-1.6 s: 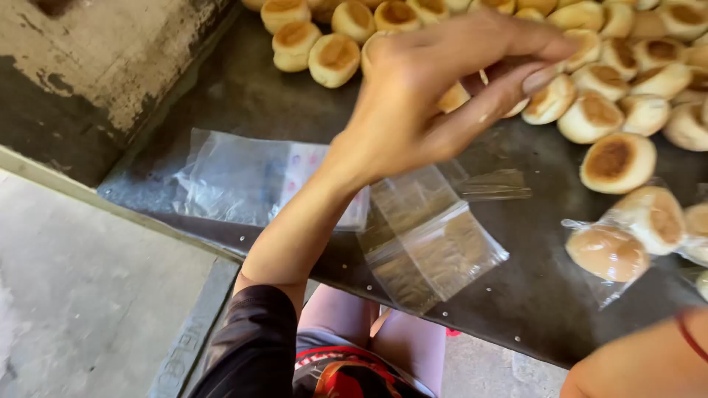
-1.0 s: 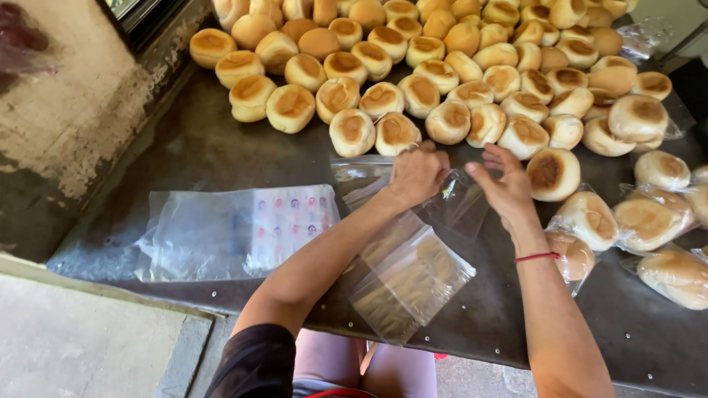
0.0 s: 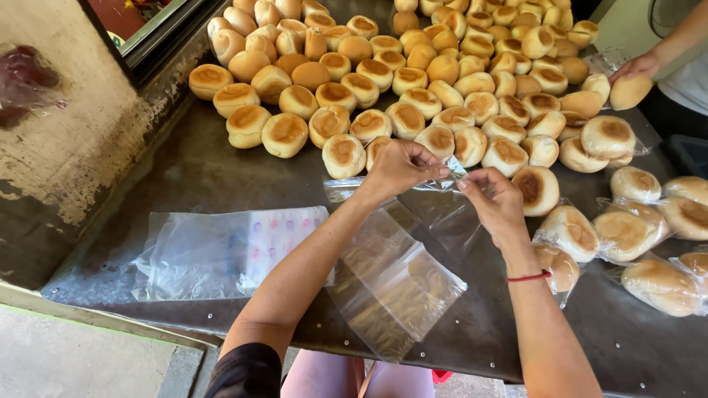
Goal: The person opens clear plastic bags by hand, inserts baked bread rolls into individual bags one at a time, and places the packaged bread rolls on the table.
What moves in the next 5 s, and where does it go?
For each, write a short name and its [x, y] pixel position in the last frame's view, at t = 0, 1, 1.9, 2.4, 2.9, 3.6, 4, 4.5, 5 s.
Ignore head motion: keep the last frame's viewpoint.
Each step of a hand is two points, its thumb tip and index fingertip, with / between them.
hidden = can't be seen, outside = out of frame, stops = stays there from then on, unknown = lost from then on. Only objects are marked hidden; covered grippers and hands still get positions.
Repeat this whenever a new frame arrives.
bread roll with dark toasted centre: [535, 190] [535, 190] [535, 190] [535, 190] [525, 201] [460, 140] [436, 164] [413, 207] [482, 99]
small clear plastic bag: [451, 205] [451, 186] [461, 191] [442, 192] [417, 169] [423, 172] [411, 130] [420, 198] [475, 115]
left hand: [443, 172]/[436, 168] [453, 162]/[460, 160] [442, 186]/[459, 162] [450, 207]/[473, 192] [397, 165]/[408, 154] [426, 163]/[423, 95] [414, 174]/[428, 127] [408, 166]/[432, 152] [412, 169]/[417, 172]
right hand: [463, 182]/[466, 177] [479, 175]/[482, 173] [475, 187]/[484, 194] [457, 188]/[471, 166] [507, 209]/[557, 189] [444, 157]/[485, 112] [425, 181]/[441, 132] [471, 189]/[469, 180] [509, 173]/[494, 186]

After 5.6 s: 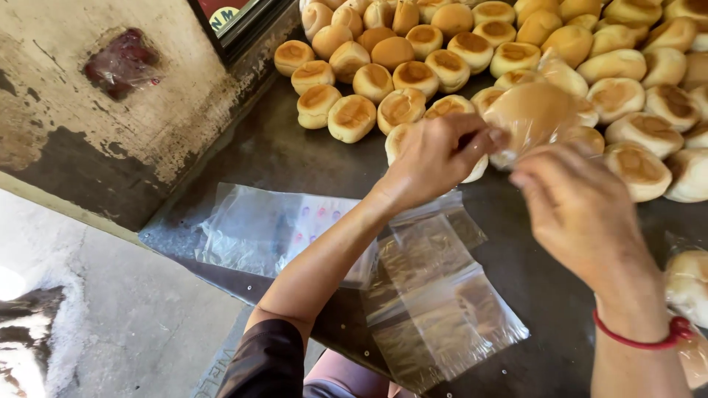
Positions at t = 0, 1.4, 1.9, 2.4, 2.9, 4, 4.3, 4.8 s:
bread roll with dark toasted centre: [531, 119] [493, 202] [509, 167] [513, 214] [514, 196] outside outside outside
small clear plastic bag: [531, 119] [496, 204] [509, 171] [513, 211] [514, 196] outside outside outside
bunch of clear plastic bags: [434, 210] [434, 210] [434, 210] [434, 210] [434, 210] [434, 210] [434, 210] [499, 211]
left hand: [490, 141]/[488, 137] [551, 142]/[552, 126] [528, 101]/[508, 111] [555, 171]/[552, 156] [564, 158]/[582, 155] [437, 153]/[439, 150] [437, 155]/[439, 149] [508, 152]/[509, 142]
right hand: [520, 176]/[523, 172] [574, 157]/[574, 162] [586, 142]/[592, 153] [579, 143]/[574, 140] [590, 157]/[581, 146] outside [702, 158]/[703, 155] [520, 162]/[550, 118]

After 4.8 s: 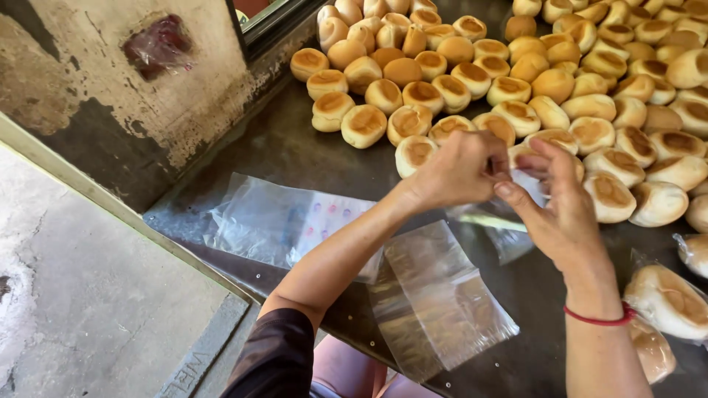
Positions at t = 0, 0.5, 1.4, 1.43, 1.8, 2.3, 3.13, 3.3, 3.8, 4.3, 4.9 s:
golden bread roll: [464, 167] [464, 167] [464, 167] [464, 167] [464, 167] [464, 167] [464, 167] [464, 167] [464, 167] [464, 167] [572, 136]
small clear plastic bag: hidden hidden hidden hidden hidden hidden [545, 199] [542, 195] [543, 183] [481, 62] [497, 113]
bunch of clear plastic bags: [503, 219] [530, 216] [547, 251] [558, 261] [544, 248] [527, 230] [476, 183] [479, 192] [504, 230] [456, 115] [413, 153]
left hand: [498, 174]/[499, 166] [541, 166]/[554, 161] [522, 158]/[547, 163] [522, 157]/[546, 163] [532, 151]/[553, 164] [575, 176]/[580, 151] [534, 126]/[541, 130] [542, 151]/[538, 154] [543, 146]/[554, 153] [452, 71]/[475, 54] [498, 140]/[503, 112]
right hand: [511, 183]/[536, 147] [586, 166]/[583, 193] [481, 213]/[500, 223] [489, 205]/[505, 212] [517, 191]/[525, 209] [595, 150]/[575, 168] [600, 158]/[589, 172] [589, 157]/[580, 166] [604, 165]/[605, 166] [480, 185]/[501, 145] [594, 143]/[608, 115]

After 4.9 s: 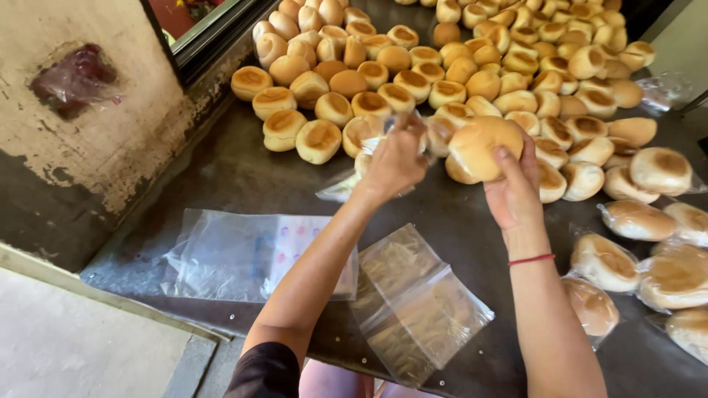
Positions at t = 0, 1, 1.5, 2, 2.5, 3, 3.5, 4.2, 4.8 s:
golden bread roll: [485, 148] [441, 151] [442, 181] [513, 91] [526, 111] [464, 213] [470, 205] [437, 202] outside
small clear plastic bag: [420, 133] [428, 143] [431, 183] [507, 97] [525, 111] [462, 206] [471, 207] [426, 207] outside
bunch of clear plastic bags: [352, 179] [360, 183] [418, 213] [440, 184] [423, 209] [383, 168] [374, 178] [399, 195] outside
left hand: [425, 157]/[425, 132] [442, 189]/[460, 157] [448, 187]/[465, 147] [468, 153]/[469, 143] [462, 139]/[477, 148] [470, 177]/[489, 161] [466, 160]/[462, 142] [437, 155]/[440, 145] unknown
right hand: [502, 151]/[508, 126] [452, 188]/[459, 157] [452, 177]/[454, 166] [542, 168]/[543, 164] [476, 182]/[476, 175] [498, 163]/[496, 158] [486, 162]/[475, 159] [494, 196]/[497, 197] outside

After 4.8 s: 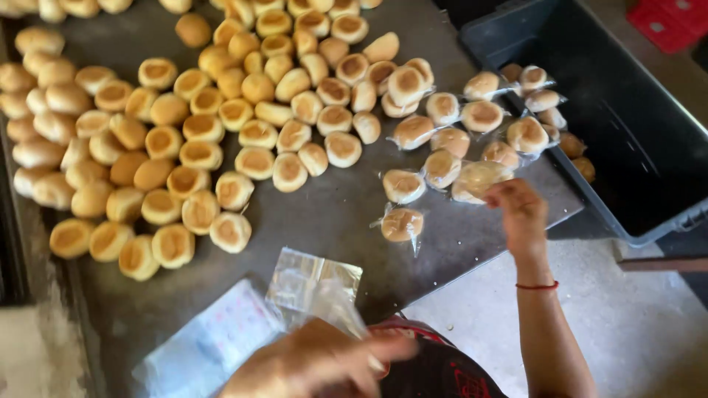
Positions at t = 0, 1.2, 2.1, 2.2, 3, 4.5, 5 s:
golden bread roll: [482, 180] [484, 127] stops
small clear plastic bag: [482, 180] [484, 127] stops
bunch of clear plastic bags: [337, 310] [360, 249] [344, 262] [312, 281] [281, 288] [246, 258] [287, 290]
golden bread roll: [289, 171] [289, 171] [289, 171] [289, 171] [311, 225] [314, 209] [303, 209]
small clear plastic bag: hidden [390, 226] [348, 242] [319, 240] [267, 258] [234, 241] [274, 242]
left hand: [351, 369]/[374, 339] [368, 203]/[372, 196] [325, 226]/[320, 212] [299, 244]/[302, 234] [264, 268]/[256, 255] [229, 253]/[212, 244] [285, 232]/[272, 199]
right hand: [499, 189]/[493, 191] [417, 209]/[409, 211] [363, 219]/[365, 217] [335, 213]/[337, 201] [293, 227]/[295, 214] [308, 218]/[318, 189] [300, 221]/[301, 181]

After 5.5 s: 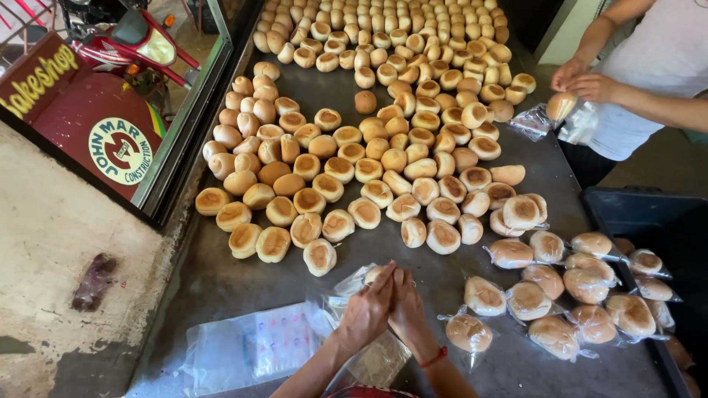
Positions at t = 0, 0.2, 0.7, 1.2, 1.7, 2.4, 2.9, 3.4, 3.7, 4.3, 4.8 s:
bunch of clear plastic bags: [337, 304] [338, 312] [339, 333] [327, 309] [362, 312] [351, 303] [325, 294] [365, 311] [360, 319] [361, 337] [350, 279]
golden bread roll: [377, 277] [378, 287] [381, 270] [384, 251] [404, 295] [380, 279] [388, 314] [392, 296] [390, 285] [401, 318] [401, 302]
small clear plastic bag: [363, 281] [376, 288] [371, 306] [385, 251] [406, 291] [383, 279] [393, 315] [397, 296] [392, 286] [401, 318] [401, 304]
left hand: [381, 300]/[388, 278] [362, 293]/[371, 264] [365, 289]/[369, 279] [371, 263]/[371, 251] [385, 262]/[386, 260] [389, 273]/[386, 276] [391, 288]/[393, 271] [399, 268]/[403, 268] [386, 258]/[380, 260] [403, 288]/[408, 282] [404, 288]/[399, 285]
right hand: [380, 291]/[393, 263] [385, 308]/[385, 279] [404, 297]/[400, 299] [403, 267]/[403, 265] [424, 265]/[423, 264] [386, 296]/[385, 292] [403, 272]/[399, 266] [404, 275]/[406, 267] [411, 282]/[412, 280] [414, 289]/[416, 286] [412, 298]/[411, 288]

